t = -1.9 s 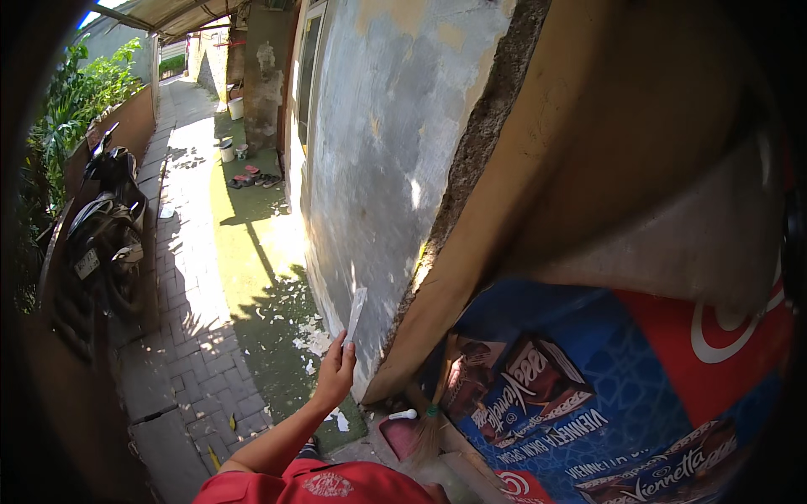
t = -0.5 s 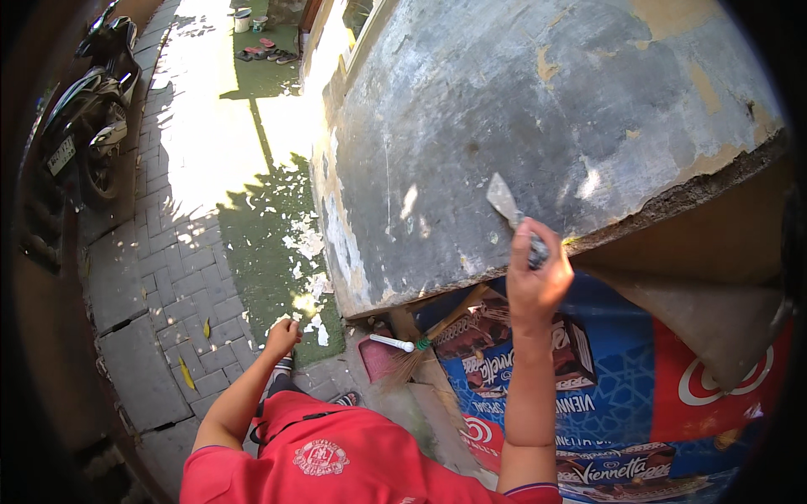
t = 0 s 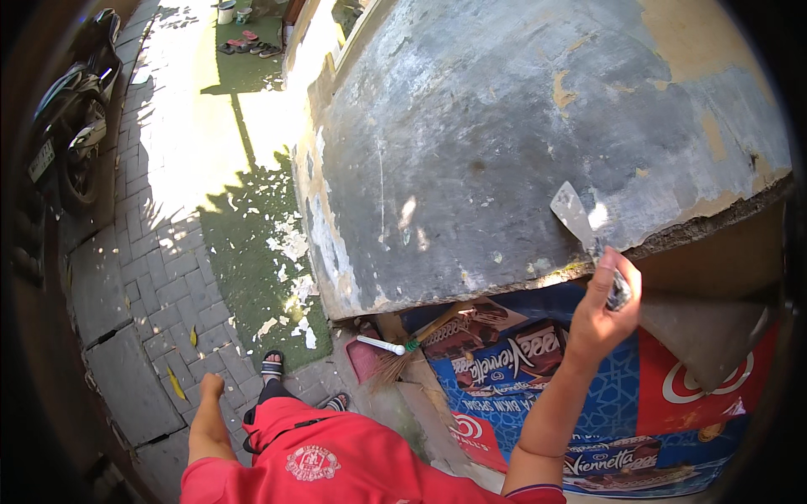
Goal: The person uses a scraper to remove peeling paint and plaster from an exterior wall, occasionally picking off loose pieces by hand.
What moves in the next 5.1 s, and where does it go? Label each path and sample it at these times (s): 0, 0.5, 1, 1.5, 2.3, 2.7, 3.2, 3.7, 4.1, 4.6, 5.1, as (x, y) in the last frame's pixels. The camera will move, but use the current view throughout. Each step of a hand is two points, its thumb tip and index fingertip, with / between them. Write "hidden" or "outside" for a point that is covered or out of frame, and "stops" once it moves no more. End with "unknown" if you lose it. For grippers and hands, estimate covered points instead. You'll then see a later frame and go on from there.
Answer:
metal paint scraper: (589, 239) (443, 174) (440, 210) (417, 218) (428, 178) (426, 171) (425, 185) (428, 165) (430, 162) (438, 76) (470, 100)
left hand: (219, 374)/(220, 382) (236, 348)/(239, 355) (216, 360)/(218, 368) (238, 305)/(238, 312) (419, 209)/(425, 188) (420, 211)/(425, 184) (415, 217)/(425, 188) (420, 198)/(429, 173) (422, 191)/(431, 166) (440, 95)/(440, 85) (466, 126)/(470, 104)
right hand: (601, 257)/(601, 253) (449, 177)/(457, 175) (443, 236)/(445, 228) (412, 242)/(408, 231) (413, 220)/(411, 210) (415, 216)/(412, 204) (415, 220)/(414, 209) (422, 215)/(412, 208) (427, 204)/(420, 197) (440, 104)/(431, 100) (470, 147)/(454, 147)

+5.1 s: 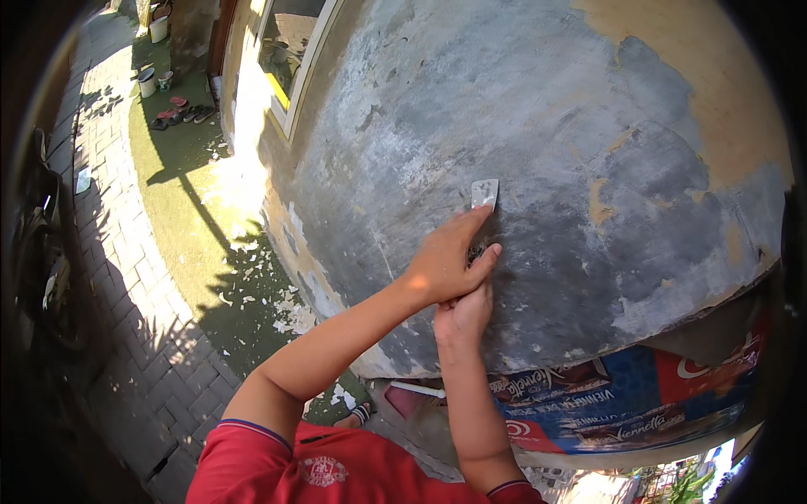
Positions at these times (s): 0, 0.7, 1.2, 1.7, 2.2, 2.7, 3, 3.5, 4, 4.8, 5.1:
metal paint scraper: (483, 202) (504, 248) (508, 218) (510, 230) (485, 302) (444, 330) (425, 328) (405, 323) (411, 329) (384, 268) (367, 245)
left hand: (496, 255)/(488, 212) (503, 306)/(506, 254) (522, 273)/(508, 219) (522, 286)/(516, 229) (348, 279)/(345, 264) (230, 433)/(230, 440) (245, 429)/(244, 433) (246, 458)/(247, 464) (230, 421)/(231, 428) (213, 402)/(215, 410) (200, 411)/(201, 418)
right hand: (494, 260)/(469, 248) (510, 305)/(495, 288) (521, 283)/(495, 265) (522, 282)/(497, 270) (489, 333)/(487, 313) (450, 354)/(449, 340) (427, 349)/(428, 335) (409, 345)/(412, 334) (410, 348)/(415, 340) (387, 288)/(390, 280) (368, 264)/(371, 257)

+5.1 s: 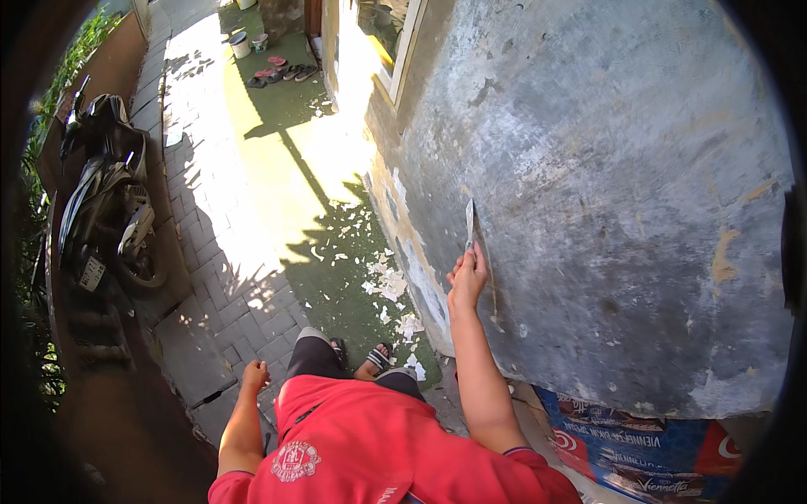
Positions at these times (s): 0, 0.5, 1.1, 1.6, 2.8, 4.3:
metal paint scraper: (470, 229) (467, 232) (461, 231) (455, 217) (446, 202) (385, 176)
left hand: (265, 361)/(265, 367) (266, 321)/(265, 328) (265, 253)/(264, 260) (255, 285)/(253, 293) (276, 346)/(283, 324) (232, 260)/(235, 273)
right hand: (468, 250)/(472, 242) (464, 252)/(467, 246) (456, 251)/(460, 247) (454, 245)/(455, 239) (447, 222)/(444, 220) (379, 180)/(387, 181)

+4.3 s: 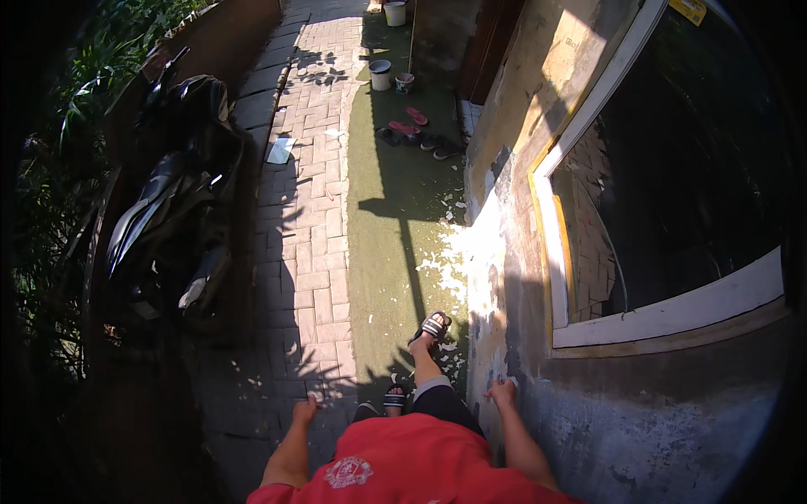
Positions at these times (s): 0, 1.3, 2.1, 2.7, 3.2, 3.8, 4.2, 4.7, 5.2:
metal paint scraper: (501, 375) (493, 188) (473, 126) (467, 80) (457, 40) (451, 3) outside outside outside
left hand: (315, 396)/(314, 404) (350, 233)/(351, 244) (358, 175)/(358, 185) (379, 122)/(377, 127) (387, 76)/(387, 82) (390, 52)/(390, 56) outside outside (393, 60)/(394, 64)
right hand: (493, 380)/(499, 380) (494, 195)/(497, 201) (472, 131)/(475, 137) (467, 82)/(467, 85) (460, 42)/(460, 44) (456, 4)/(456, 5) outside outside outside

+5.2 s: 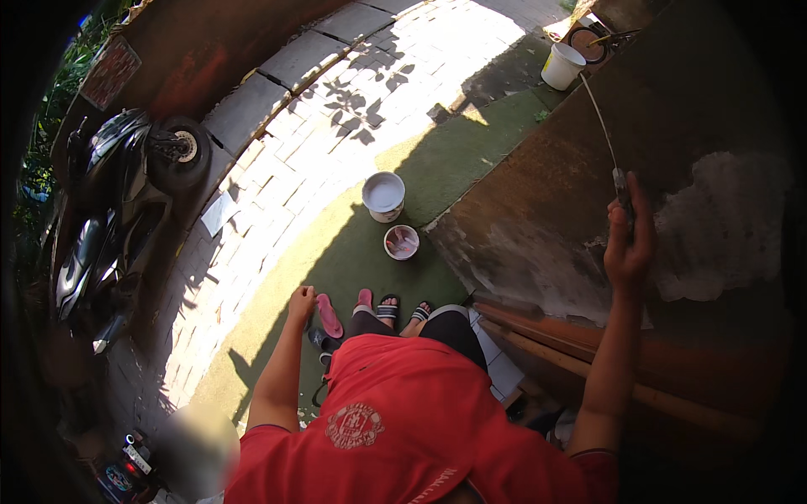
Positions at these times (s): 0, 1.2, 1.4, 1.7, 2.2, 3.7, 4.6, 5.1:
metal paint scraper: (610, 154) (420, 231) (408, 219) (396, 203) (397, 205) (404, 205) (410, 211) (402, 210)
small teal-patterned pail with brushes: (401, 242) (401, 242) (401, 242) (404, 241) (374, 247) (305, 377) (312, 357) (312, 357)
white paint bucket with grey-coated top: (383, 197) (383, 197) (383, 197) (383, 197) (383, 197) (383, 197) (384, 194) (369, 211)
left hand: (313, 286)/(315, 289) (391, 277)/(390, 281) (397, 260)/(387, 263) (401, 249)/(390, 246) (372, 256)/(369, 251) (296, 380)/(301, 377) (375, 207)/(372, 209) (357, 224)/(357, 225)
right hand: (616, 210)/(624, 181) (426, 247)/(426, 250) (413, 233)/(411, 233) (401, 218)/(397, 215) (403, 217)/(400, 213) (407, 215)/(404, 216) (412, 227)/(408, 227) (405, 225)/(402, 226)

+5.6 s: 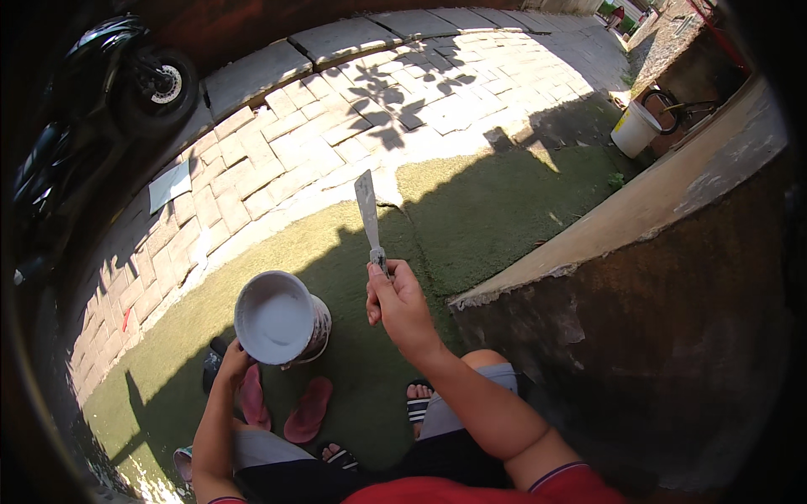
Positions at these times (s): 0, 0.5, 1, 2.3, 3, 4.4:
metal paint scraper: (372, 227) (410, 348) (740, 389) hidden hidden hidden
left hand: (257, 340)/(260, 333) (255, 415)/(260, 420) (236, 447)/(240, 451) unknown
right hand: (373, 269)/(370, 273) (428, 376)/(429, 359) unknown

